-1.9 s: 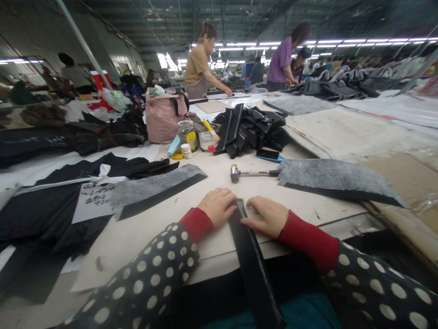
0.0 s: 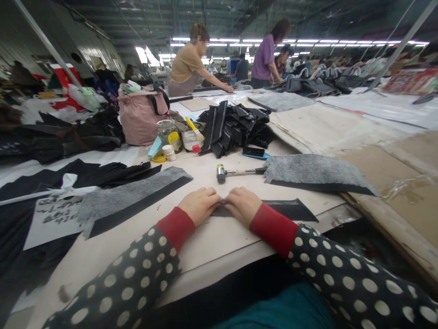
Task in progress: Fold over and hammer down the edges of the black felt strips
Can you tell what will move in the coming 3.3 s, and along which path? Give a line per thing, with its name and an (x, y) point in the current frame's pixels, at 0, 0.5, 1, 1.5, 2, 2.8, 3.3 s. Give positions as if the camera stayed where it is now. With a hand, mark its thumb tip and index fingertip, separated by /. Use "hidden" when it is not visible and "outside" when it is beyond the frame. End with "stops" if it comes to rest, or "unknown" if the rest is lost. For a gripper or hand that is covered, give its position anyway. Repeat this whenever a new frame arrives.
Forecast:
black felt strip: (264, 210) (268, 214) (268, 214) (233, 195) (219, 143) hidden hidden
glass jar with yellow label: (169, 135) (169, 135) (169, 135) (169, 135) (169, 135) (168, 134) (162, 123)
left hand: (218, 204)/(219, 204) (223, 205)/(223, 202) (221, 201)/(222, 205) (177, 169)/(182, 170) (181, 174)/(181, 169) (173, 126)/(162, 123) (168, 113)/(156, 110)
right hand: (226, 205)/(227, 203) (226, 206)/(229, 200) (226, 201)/(227, 205) (242, 189)/(239, 195) (196, 144)/(192, 142) (195, 196)/(189, 200) (195, 194)/(189, 198)

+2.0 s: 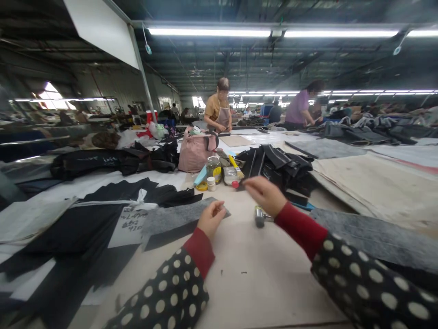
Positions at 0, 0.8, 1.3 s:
glass jar with yellow label: (214, 169) (215, 168) (213, 159)
left hand: (226, 209)/(225, 203) (221, 162)/(212, 159) (220, 153)/(211, 149)
right hand: (248, 187)/(243, 183) (236, 235)/(229, 238) (236, 233)/(230, 235)

